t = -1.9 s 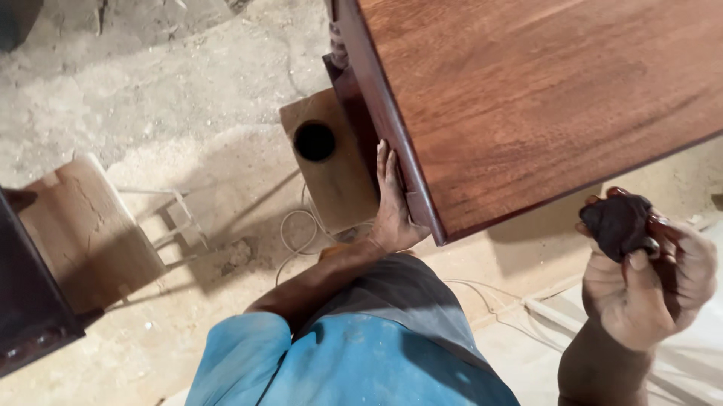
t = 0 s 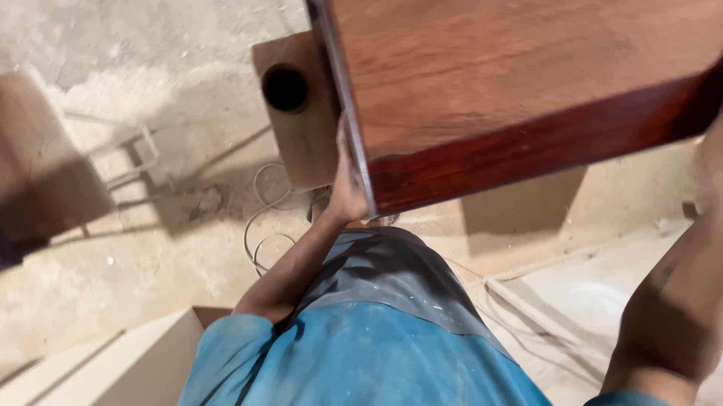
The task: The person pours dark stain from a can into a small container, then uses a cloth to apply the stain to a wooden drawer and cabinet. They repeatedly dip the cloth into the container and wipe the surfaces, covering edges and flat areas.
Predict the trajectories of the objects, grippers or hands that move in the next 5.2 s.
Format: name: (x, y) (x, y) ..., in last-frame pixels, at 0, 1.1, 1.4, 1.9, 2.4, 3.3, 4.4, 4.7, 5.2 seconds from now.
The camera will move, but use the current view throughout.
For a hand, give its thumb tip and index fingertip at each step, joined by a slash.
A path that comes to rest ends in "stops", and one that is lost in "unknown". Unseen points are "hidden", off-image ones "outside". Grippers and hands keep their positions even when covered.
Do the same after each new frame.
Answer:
dark stain-soaked cloth: hidden outside (403, 85) (694, 2) outside hidden outside outside outside
left hand: (396, 190)/(341, 123) (349, 171)/(364, 155) (347, 163)/(368, 153) (353, 169)/(369, 159) (403, 189)/(343, 107) (381, 186)/(373, 140) (389, 186)/(339, 114) (402, 192)/(343, 111) (399, 185)/(342, 110)

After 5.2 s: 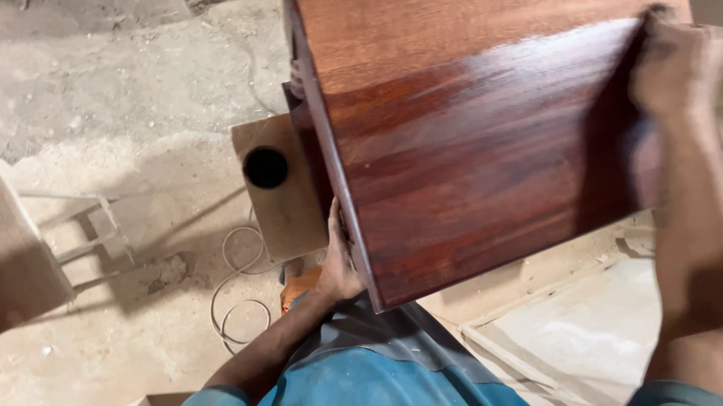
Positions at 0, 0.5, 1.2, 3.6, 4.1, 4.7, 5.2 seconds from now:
dark stain-soaked cloth: (656, 17) (418, 52) outside outside outside outside hidden
left hand: (389, 263)/(333, 198) (395, 270)/(334, 197) (388, 264)/(335, 197) (390, 274)/(331, 201) (386, 277)/(329, 205) (387, 274)/(329, 201) (377, 280)/(344, 216)
right hand: (659, 39)/(643, 14) (455, 91)/(423, 63) outside outside outside outside unknown

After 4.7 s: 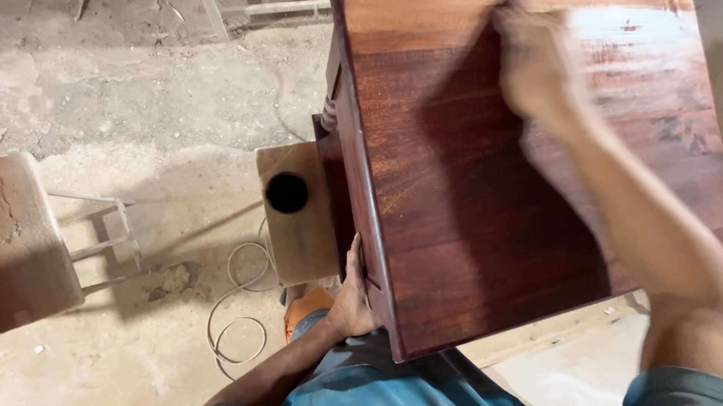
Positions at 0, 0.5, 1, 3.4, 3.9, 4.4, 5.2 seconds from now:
dark stain-soaked cloth: (504, 16) hidden hidden hidden hidden outside (573, 307)
left hand: (405, 314)/(353, 233) (393, 317)/(366, 249) (400, 310)/(352, 233) (372, 313)/(356, 258) (347, 291)/(336, 255) (331, 284)/(327, 256) (326, 271)/(326, 252)

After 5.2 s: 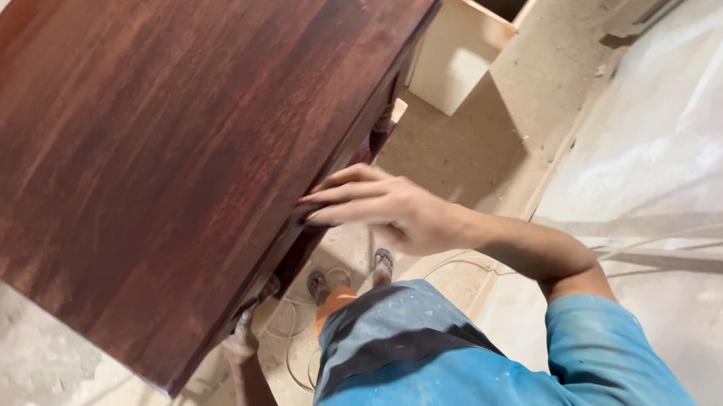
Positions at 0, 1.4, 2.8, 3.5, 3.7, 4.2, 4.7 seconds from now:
dark stain-soaked cloth: (313, 213) (304, 320) (222, 249) (195, 310) (200, 296) (205, 289) hidden
left hand: (248, 311)/(240, 295) (280, 356)/(266, 330) (94, 321)/(98, 303) (42, 236)/(59, 223) (45, 223)/(62, 212) (49, 192)/(61, 187) (88, 139)/(102, 137)
right hand: (365, 216)/(319, 222) (316, 329)/(296, 309) (219, 254)/(230, 242) (190, 306)/(200, 305) (197, 292)/(207, 291) (210, 288)/(221, 284) (199, 287)/(214, 305)

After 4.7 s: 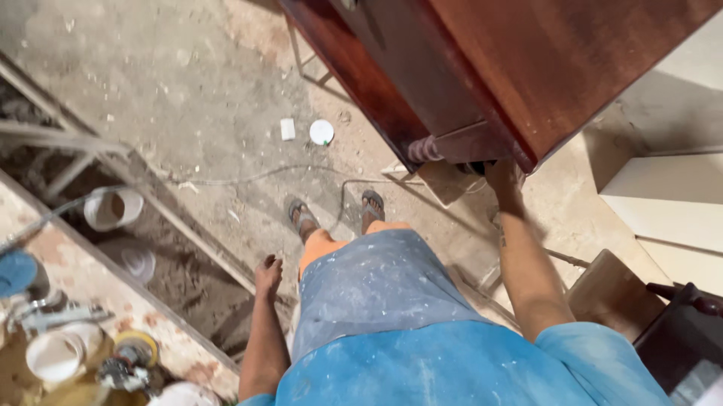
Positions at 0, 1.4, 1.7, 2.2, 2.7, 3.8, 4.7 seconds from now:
dark stain-soaked cloth: hidden (512, 183) (506, 203) (578, 277) hidden outside outside
left hand: (283, 251)/(277, 246) (250, 220)/(247, 215) (235, 199)/(229, 191) outside outside outside outside
right hand: (480, 153)/(501, 142) (511, 150)/(507, 158) (527, 202)/(518, 197) (599, 287)/(612, 285) (563, 323)/(562, 300) outside outside

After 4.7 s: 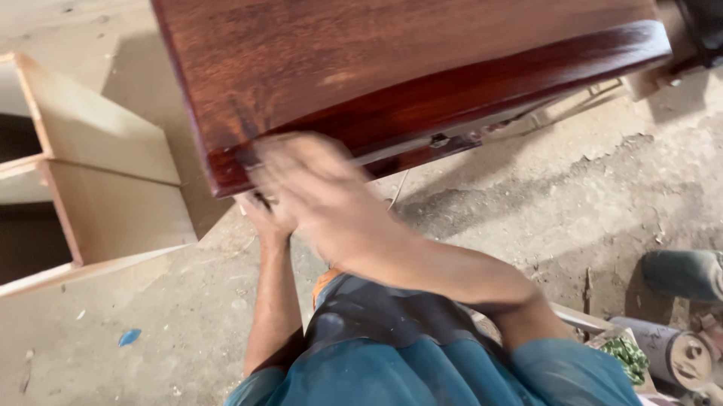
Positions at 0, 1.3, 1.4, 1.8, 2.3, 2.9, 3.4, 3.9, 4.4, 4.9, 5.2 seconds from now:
dark stain-soaked cloth: (250, 155) (167, 109) (228, 96) outside (163, 77) outside (165, 23) (157, 4) outside outside hidden
left hand: (281, 165)/(246, 146) (291, 165)/(244, 146) (292, 175)/(259, 155) (288, 182)/(243, 165) (282, 189)/(265, 165) (294, 183)/(272, 172) (292, 182)/(271, 172) (293, 185)/(275, 178) (298, 182)/(269, 169) (302, 182)/(273, 165) (302, 174)/(244, 145)
right hand: (300, 205)/(272, 169) (217, 158)/(166, 111) (284, 136)/(236, 97) (680, 16)/outside (185, 116)/(168, 81) outside (235, 54)/(186, 20) unknown

